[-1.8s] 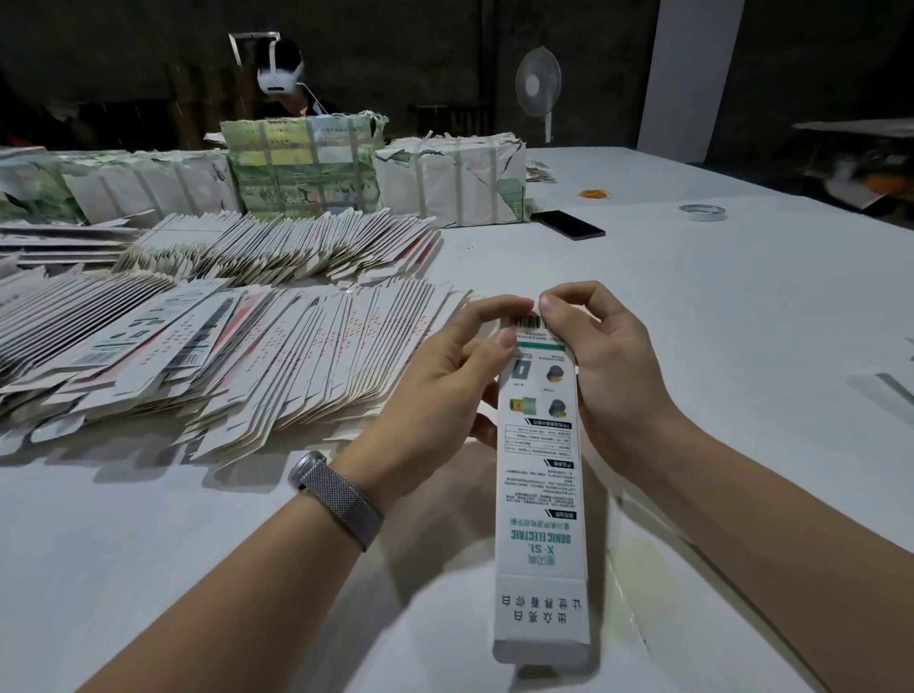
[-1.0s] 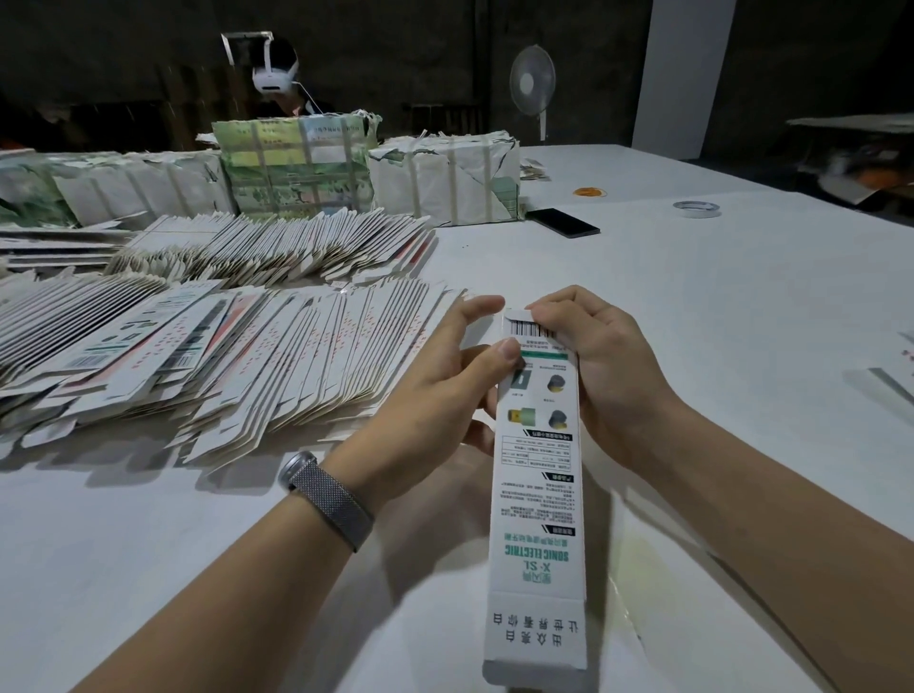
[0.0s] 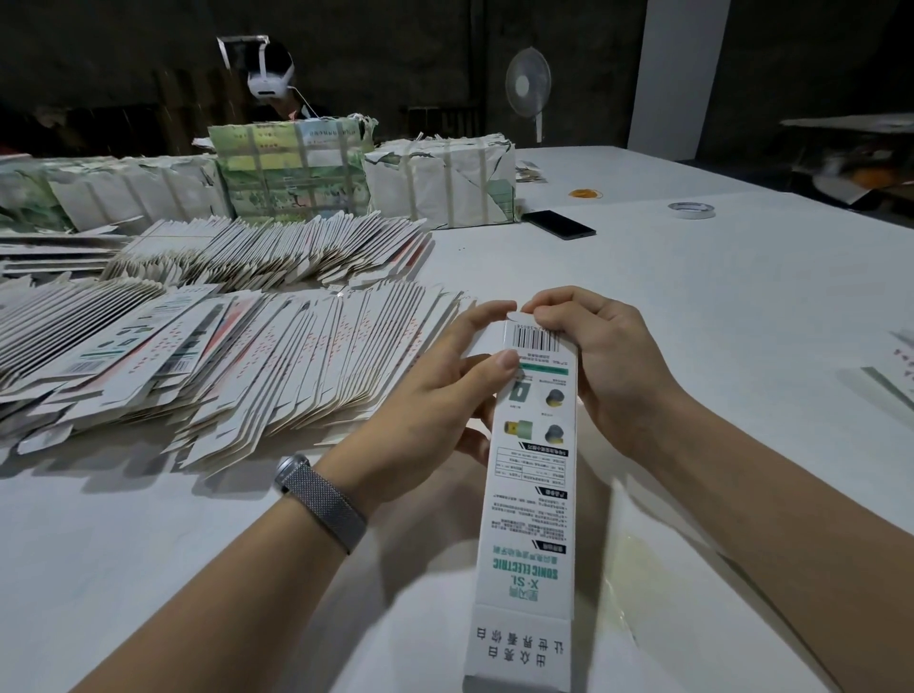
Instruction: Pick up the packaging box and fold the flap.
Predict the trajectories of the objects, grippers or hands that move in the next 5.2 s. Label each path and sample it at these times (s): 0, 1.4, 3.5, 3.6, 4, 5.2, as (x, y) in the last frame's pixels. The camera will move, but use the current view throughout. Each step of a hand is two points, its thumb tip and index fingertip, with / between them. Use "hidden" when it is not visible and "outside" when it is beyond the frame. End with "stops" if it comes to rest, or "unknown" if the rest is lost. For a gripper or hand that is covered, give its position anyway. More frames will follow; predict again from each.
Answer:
white toothbrush packaging box: (530, 493) (530, 476) outside outside hidden hidden
left hand: (514, 360)/(521, 316) (499, 341)/(502, 315) (459, 373)/(456, 335) (480, 349)/(489, 332) (389, 321)/(376, 298) (384, 291)/(409, 269)
right hand: (535, 312)/(524, 321) (525, 316)/(532, 315) (891, 334)/(891, 300) (772, 324)/(765, 301) (368, 281)/(355, 279) (445, 264)/(428, 246)

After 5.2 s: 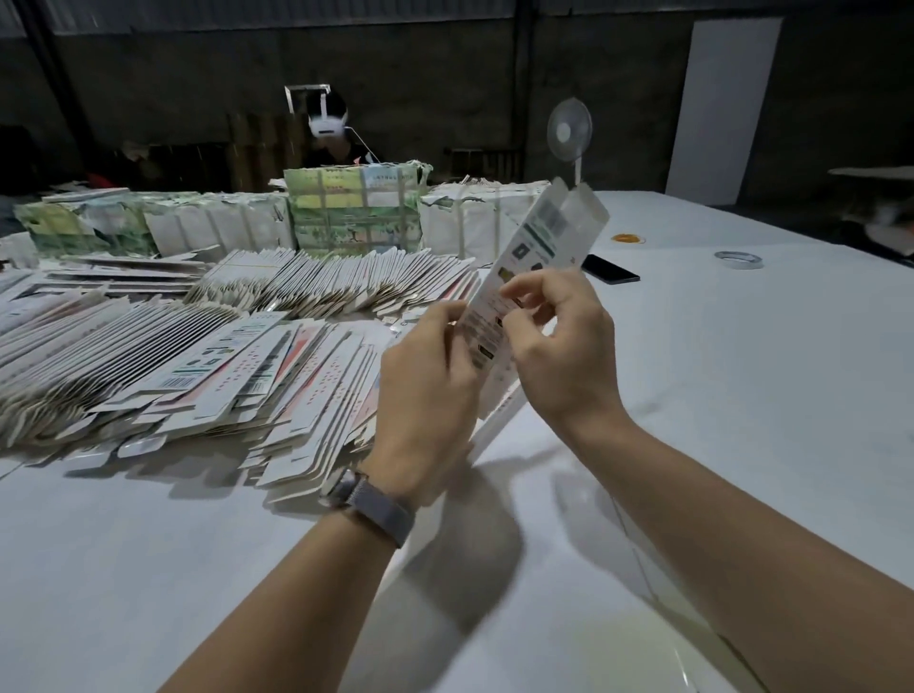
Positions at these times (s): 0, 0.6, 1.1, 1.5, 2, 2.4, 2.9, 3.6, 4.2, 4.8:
white toothbrush packaging box: (503, 317) (536, 384) (540, 427) (549, 424) (544, 408) (548, 448) (566, 467) (581, 489) (585, 510) (597, 525)
left hand: (455, 331)/(478, 312) (552, 353)/(569, 336) (513, 346)/(563, 353) (533, 352)/(560, 363) (520, 335)/(560, 348) (523, 339)/(525, 319) (549, 362)/(525, 311) (537, 346)/(569, 337) (552, 357)/(556, 332) (571, 371)/(571, 363)
right hand: (513, 310)/(500, 293) (538, 345)/(517, 339) (534, 386)/(512, 366) (561, 365)/(527, 358) (560, 368)/(531, 356) (563, 387)/(535, 333) (587, 353)/(561, 304) (585, 363)/(571, 334) (591, 360)/(586, 338) (572, 360)/(569, 367)

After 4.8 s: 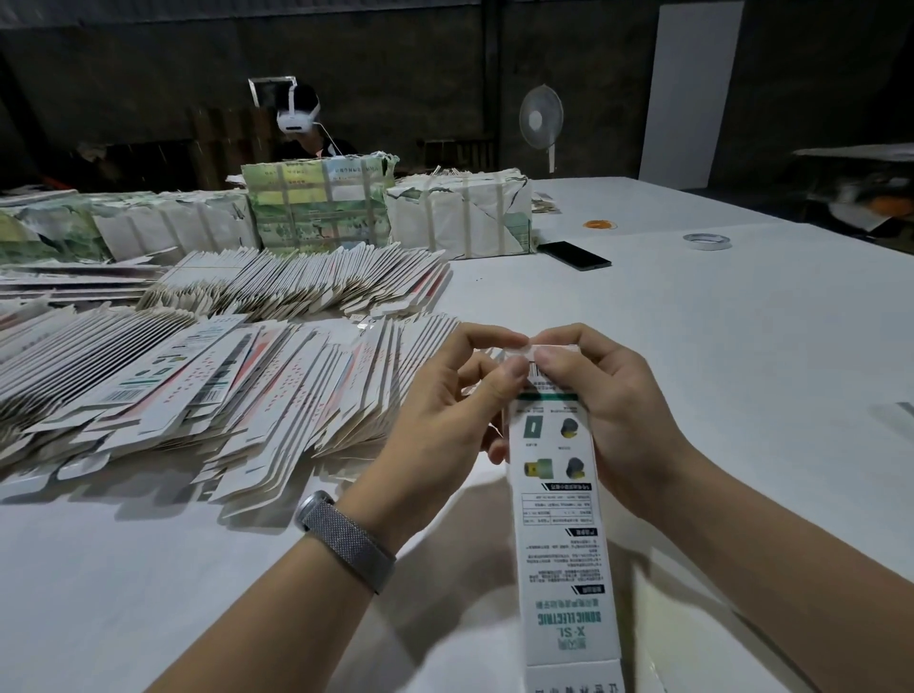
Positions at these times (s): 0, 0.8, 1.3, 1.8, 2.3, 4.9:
white toothbrush packaging box: (560, 522) (542, 525) (544, 536) (534, 534) (526, 510) outside
left hand: (527, 364)/(529, 355) (541, 376)/(545, 347) (554, 399)/(553, 349) (542, 387)/(536, 362) (511, 365)/(508, 345) (524, 395)/(526, 385)
right hand: (530, 352)/(529, 360) (543, 343)/(554, 376) (545, 350)/(553, 377) (542, 345)/(550, 376) (518, 376)/(528, 334) (886, 332)/(854, 305)

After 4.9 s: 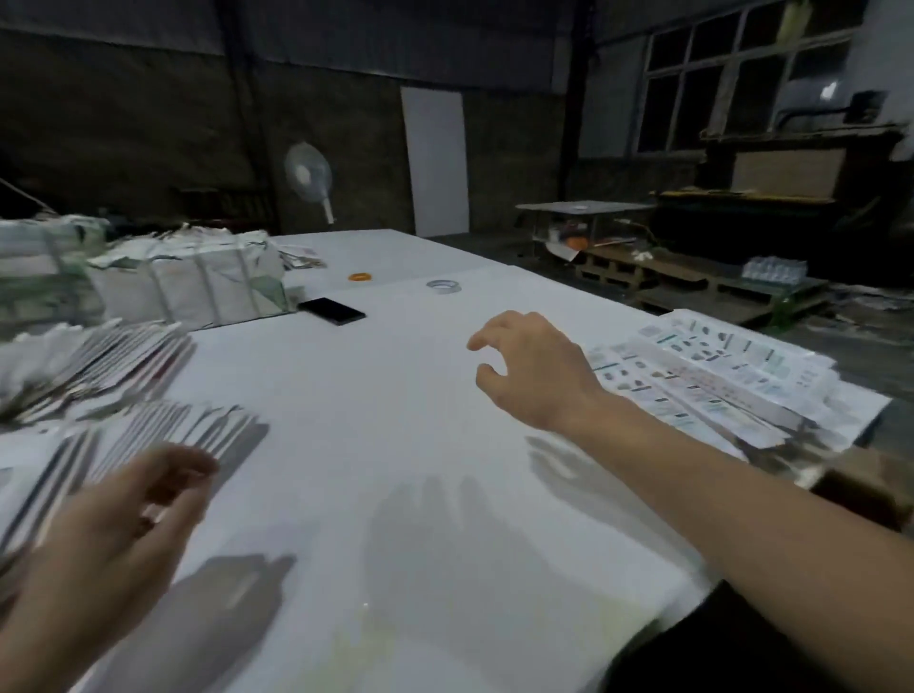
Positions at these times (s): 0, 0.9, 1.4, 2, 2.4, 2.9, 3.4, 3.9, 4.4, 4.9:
white toothbrush packaging box: hidden hidden (194, 493) (180, 518) (173, 516) (152, 531) (162, 532) (180, 521) (202, 557) (198, 571)
left hand: (215, 481)/(219, 468) (40, 501)/(41, 418) (192, 483)/(200, 429) (121, 445)/(211, 433) (143, 447)/(200, 435) (143, 453)/(195, 455) (160, 439)/(191, 427) (105, 436)/(185, 428) (148, 443)/(178, 429) (134, 448)/(158, 420)
right hand: (480, 360)/(467, 342) (94, 452)/(69, 464) (198, 441)/(188, 414) (155, 501)/(186, 412) (129, 522)/(178, 405) (137, 530)/(173, 413) (152, 493)/(129, 431) (181, 469)/(154, 427) (186, 459)/(184, 375) (178, 468)/(161, 396)

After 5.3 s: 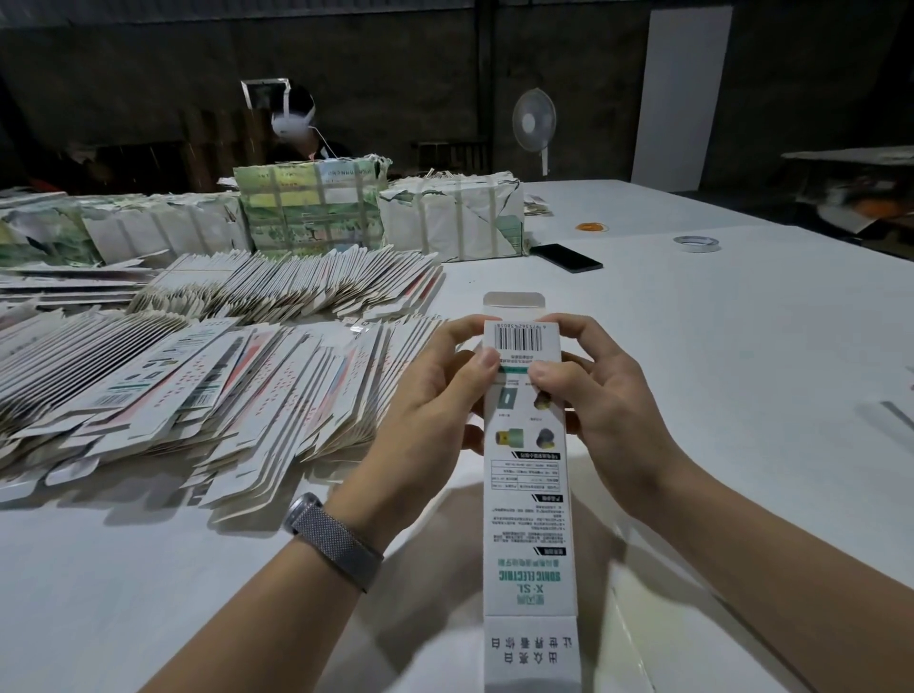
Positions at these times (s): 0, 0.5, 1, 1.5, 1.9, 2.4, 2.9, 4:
white toothbrush packaging box: (527, 489) (532, 498) (527, 501) (548, 517) (543, 518) (549, 522) (557, 531) (536, 502)
left hand: (493, 354)/(508, 334) (503, 362)/(516, 336) (503, 364)/(519, 333) (520, 378)/(534, 347) (521, 377)/(538, 347) (533, 391)/(534, 350) (536, 390)/(542, 352) (503, 367)/(501, 347)
right hand: (535, 364)/(526, 342) (548, 351)/(569, 317) (541, 352)/(543, 333) (542, 349)/(532, 353) (536, 353)/(537, 357) (537, 356)/(530, 363) (546, 354)/(542, 364) (526, 363)/(537, 339)

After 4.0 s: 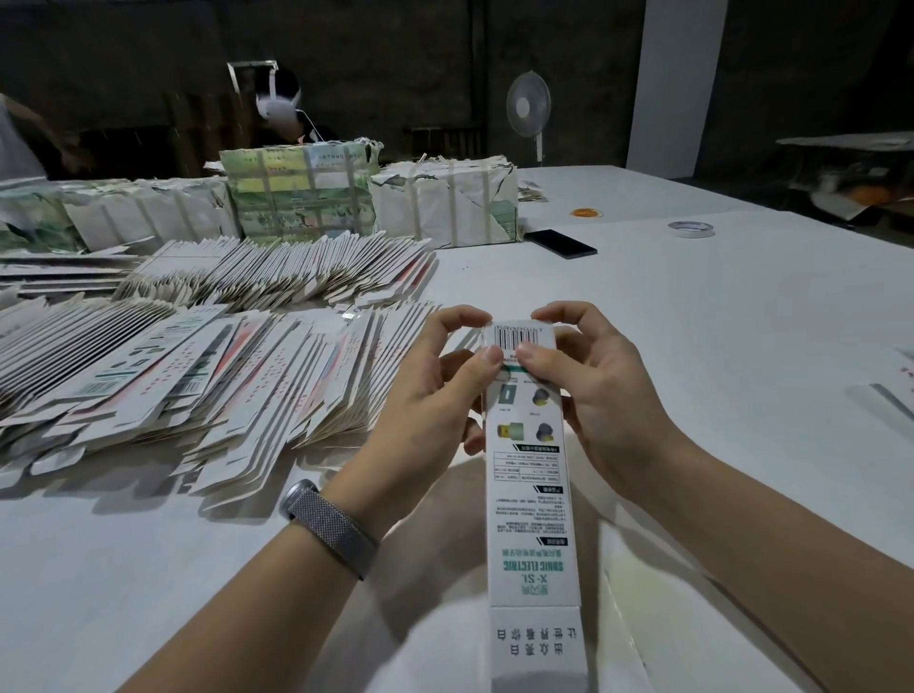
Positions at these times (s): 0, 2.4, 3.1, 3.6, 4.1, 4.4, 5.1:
white toothbrush packaging box: (530, 486) outside outside outside outside hidden hidden
white toothbrush packaging box: hidden hidden hidden (462, 367) (521, 360) (509, 401) (494, 406)
right hand: (520, 347)/(531, 322) outside (469, 331)/(455, 326) (485, 372)/(468, 372) (511, 318)/(513, 300) (490, 361)/(484, 318) (493, 363)/(472, 318)

